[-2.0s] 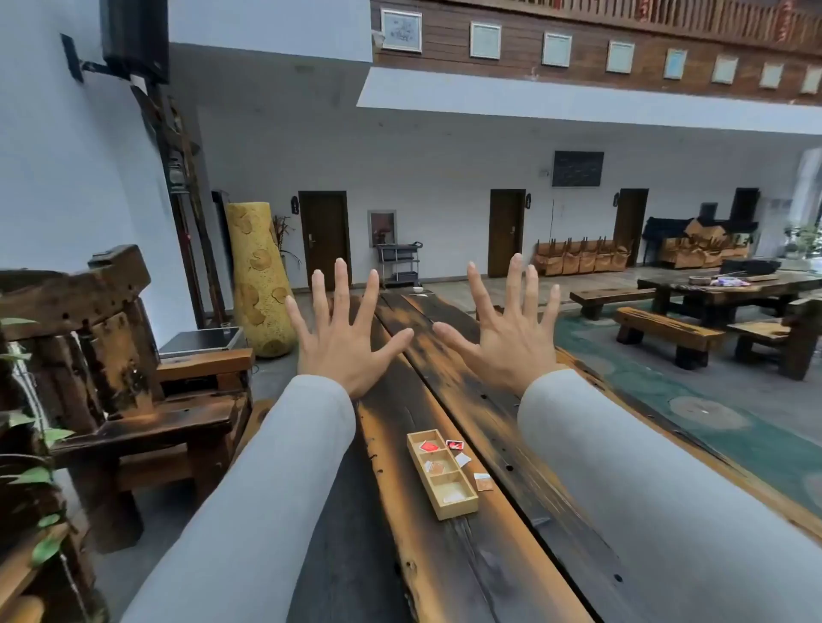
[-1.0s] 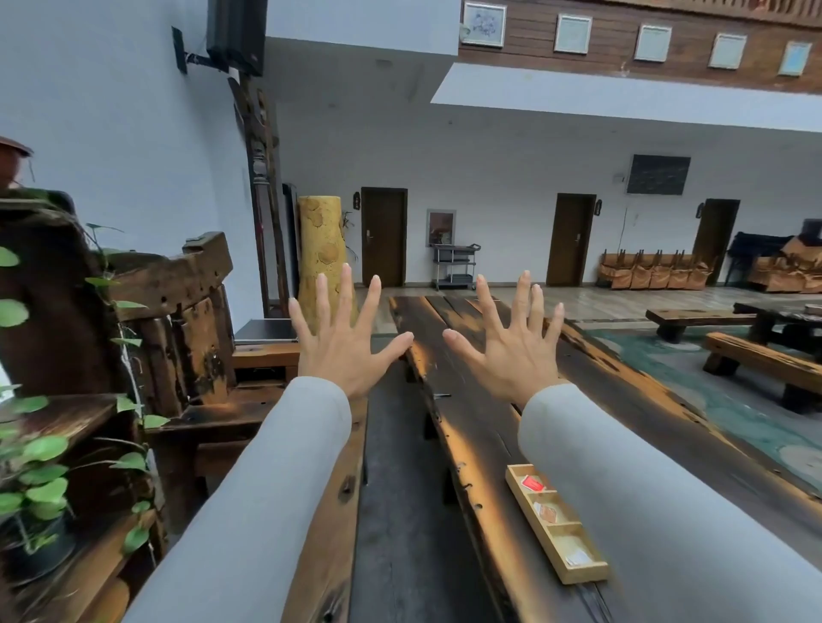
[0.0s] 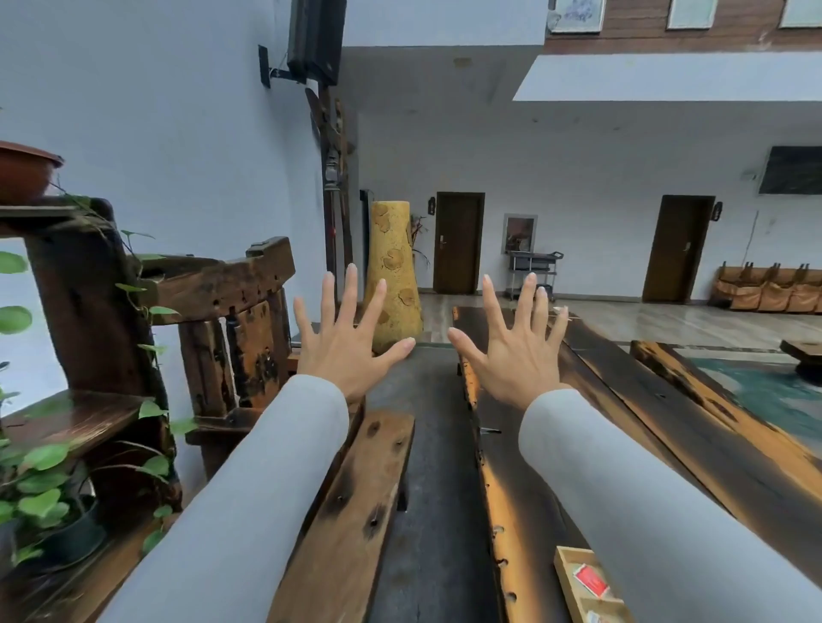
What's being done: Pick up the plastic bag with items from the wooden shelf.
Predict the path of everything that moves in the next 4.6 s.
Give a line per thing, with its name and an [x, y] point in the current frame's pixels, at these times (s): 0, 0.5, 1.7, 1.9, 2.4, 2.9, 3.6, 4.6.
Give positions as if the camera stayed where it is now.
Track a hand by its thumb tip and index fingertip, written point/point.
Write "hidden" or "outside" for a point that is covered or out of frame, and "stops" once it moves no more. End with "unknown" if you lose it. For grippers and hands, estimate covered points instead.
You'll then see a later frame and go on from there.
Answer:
left hand: [412, 337]/[380, 276] [409, 343]/[376, 290] [69, 352]/[5, 285] outside outside outside outside outside
right hand: [455, 327]/[489, 275] [439, 334]/[464, 289] [97, 328]/[143, 262] [19, 343]/[71, 274] outside outside outside outside

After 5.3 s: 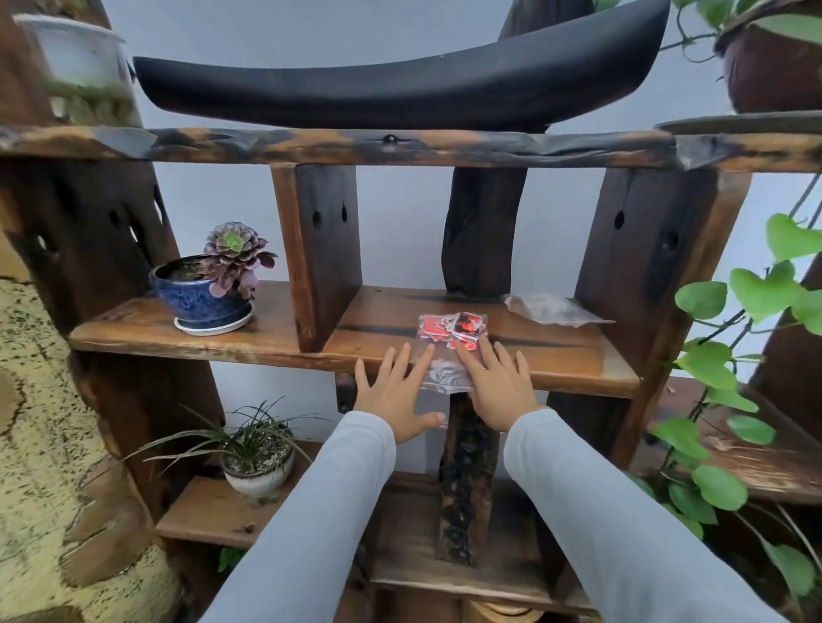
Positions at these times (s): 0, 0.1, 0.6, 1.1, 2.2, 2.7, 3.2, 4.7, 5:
clear plastic bag of red packets: [450, 347] [450, 345] [428, 365] [412, 401] [390, 386] [436, 363] [457, 372] [542, 437] [600, 494]
clear plastic bag for white and brown packets: [552, 310] [552, 310] [552, 310] [552, 310] [552, 310] [552, 310] [541, 306] [548, 435] [584, 492]
bunch of small white and brown packets: hidden hidden hidden hidden hidden hidden hidden [556, 498] [600, 560]
left hand: [446, 412]/[431, 343] [443, 408]/[428, 343] [429, 419]/[387, 358] [416, 465]/[423, 430] [393, 417]/[393, 383] [440, 396]/[437, 368] [461, 394]/[462, 374] [500, 398]/[539, 408] [553, 463]/[582, 466]
right hand: [469, 385]/[458, 341] [471, 380]/[458, 343] [460, 328]/[439, 338] [408, 351]/[397, 364] [522, 354]/[555, 311] [542, 338]/[571, 291] [559, 322]/[555, 314] [526, 317]/[535, 361] [537, 365]/[534, 385]

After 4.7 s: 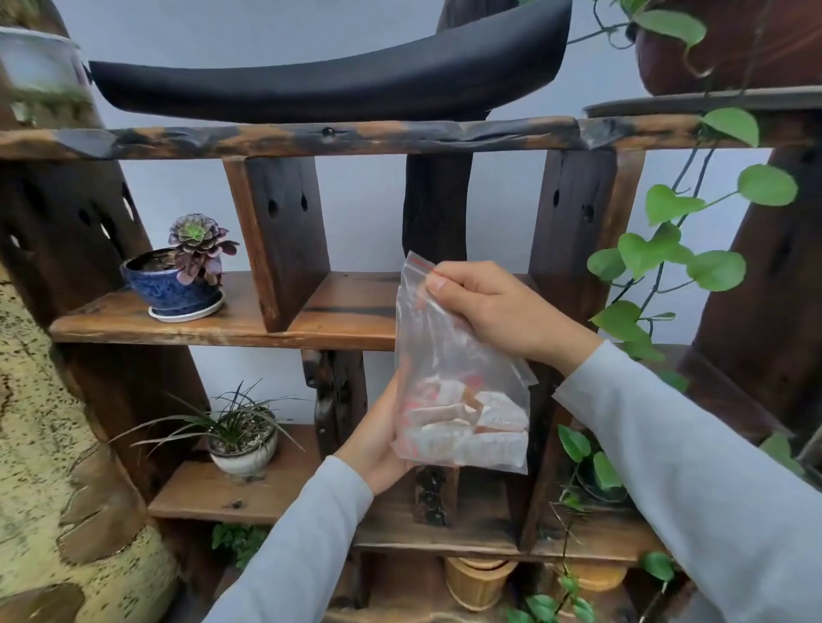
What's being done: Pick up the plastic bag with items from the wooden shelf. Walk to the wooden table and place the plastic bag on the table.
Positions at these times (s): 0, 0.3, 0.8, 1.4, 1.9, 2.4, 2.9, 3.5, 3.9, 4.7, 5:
clear plastic bag of red packets: [460, 383] [497, 423] [507, 499] [445, 620] outside outside hidden hidden hidden hidden hidden
clear plastic bag for white and brown packets: [460, 379] [490, 423] [501, 499] [429, 607] outside outside hidden hidden hidden hidden hidden
bunch of small white and brown packets: [462, 428] [498, 474] [516, 562] outside outside outside hidden hidden hidden hidden hidden
left hand: [419, 350]/[461, 360] [452, 396]/[493, 405] [512, 553]/[498, 507] outside/[414, 563] outside outside unknown
right hand: [429, 279]/[443, 316] [451, 322]/[452, 340] [498, 386]/[507, 359] outside/[421, 622] outside outside unknown

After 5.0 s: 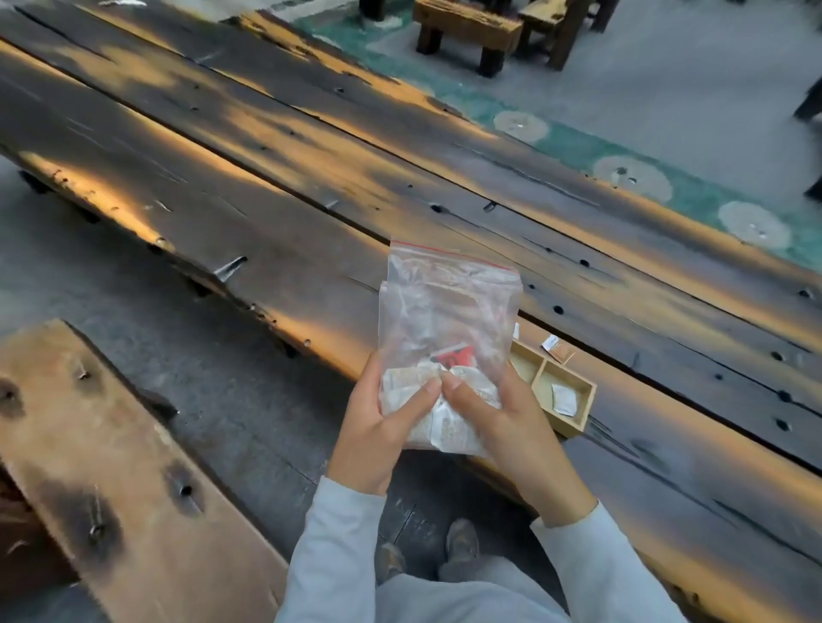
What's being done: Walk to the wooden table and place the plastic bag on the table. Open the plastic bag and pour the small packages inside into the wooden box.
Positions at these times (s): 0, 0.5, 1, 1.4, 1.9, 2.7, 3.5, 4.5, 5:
clear plastic bag of red packets: [450, 353] [456, 310] [484, 291] [491, 281] [440, 259] [377, 267] stops
clear plastic bag for white and brown packets: [448, 347] [489, 292] [540, 256] [558, 240] [545, 234] [496, 240] [475, 254] [598, 294] [589, 297]
bunch of small white and brown packets: [439, 407] [487, 346] [540, 301] [552, 284] [520, 264] [473, 258] [448, 270] [606, 310] [592, 299]
left hand: [437, 384]/[422, 335] [492, 325]/[472, 273] [540, 290]/[521, 245] [552, 268]/[533, 230] [477, 228]/[468, 219] [424, 254]/[422, 257] [482, 234]/[475, 245] [613, 268]/[591, 274] [600, 275]/[601, 282]
right hand: [448, 373]/[442, 347] [496, 315]/[486, 297] [549, 275]/[538, 261] [565, 266]/[554, 246] [541, 251]/[541, 228] [491, 249]/[492, 238] [515, 230]/[515, 225] [594, 278]/[594, 271] [600, 284]/[611, 279]

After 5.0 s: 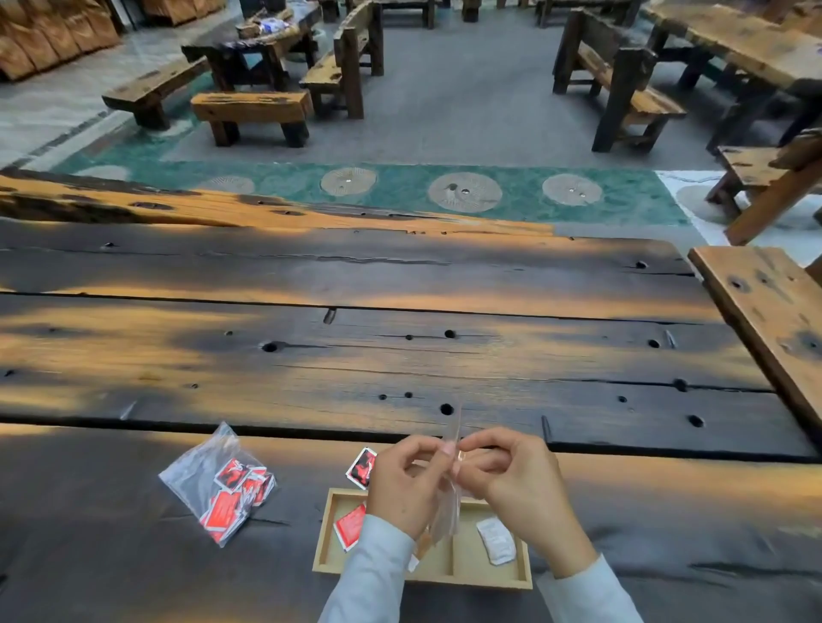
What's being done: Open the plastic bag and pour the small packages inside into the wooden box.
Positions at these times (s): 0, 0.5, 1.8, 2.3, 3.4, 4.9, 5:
clear plastic bag for white and brown packets: [447, 495] [447, 472] [526, 491] [550, 533] [546, 530] [567, 516] [590, 507]
bunch of small white and brown packets: [456, 496] [435, 482] [567, 510] [561, 533] [535, 539] [484, 545] [484, 545]
left hand: [448, 449]/[452, 459] [409, 432]/[411, 444] [451, 470]/[456, 480] [475, 527]/[477, 522] [473, 535]/[476, 530] [471, 527]/[470, 513] [470, 520]/[462, 492]
right hand: [452, 469]/[461, 455] [496, 465]/[497, 456] [569, 495]/[549, 474] [610, 513]/[583, 498] [615, 506]/[588, 488] [635, 485]/[598, 466] [659, 480]/[619, 460]

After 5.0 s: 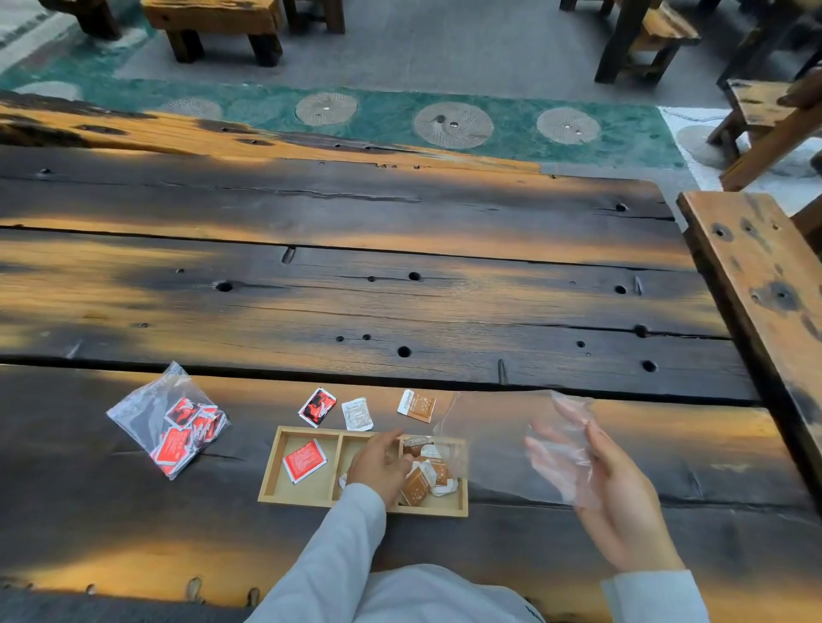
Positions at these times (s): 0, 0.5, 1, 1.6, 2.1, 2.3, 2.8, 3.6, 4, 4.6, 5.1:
clear plastic bag of red packets: [168, 419] [168, 419] [168, 419] [168, 419] [168, 419] [168, 419] [168, 419] [168, 419] [169, 413] [152, 418] [197, 432]
clear plastic bag for white and brown packets: [516, 447] [512, 448] [483, 443] [416, 445] [345, 378] [340, 378] [315, 337] [249, 312] stops
left hand: [408, 457]/[404, 431] [424, 488]/[423, 454] [387, 401]/[427, 421] [333, 442]/[332, 432] [296, 439]/[292, 420] [257, 446]/[263, 440] [208, 411]/[205, 417] [163, 444]/[125, 461] [179, 434]/[134, 459] [175, 445]/[163, 441] [210, 445]/[201, 432]
right hand: [586, 422]/[551, 403] [588, 424]/[554, 402] [555, 422]/[522, 401] [481, 422]/[475, 415] [323, 438]/[326, 420] [318, 440]/[323, 416] [277, 417]/[291, 381] [283, 468]/[286, 451] [285, 476]/[287, 460] [285, 474]/[287, 460] [298, 472]/[294, 460]

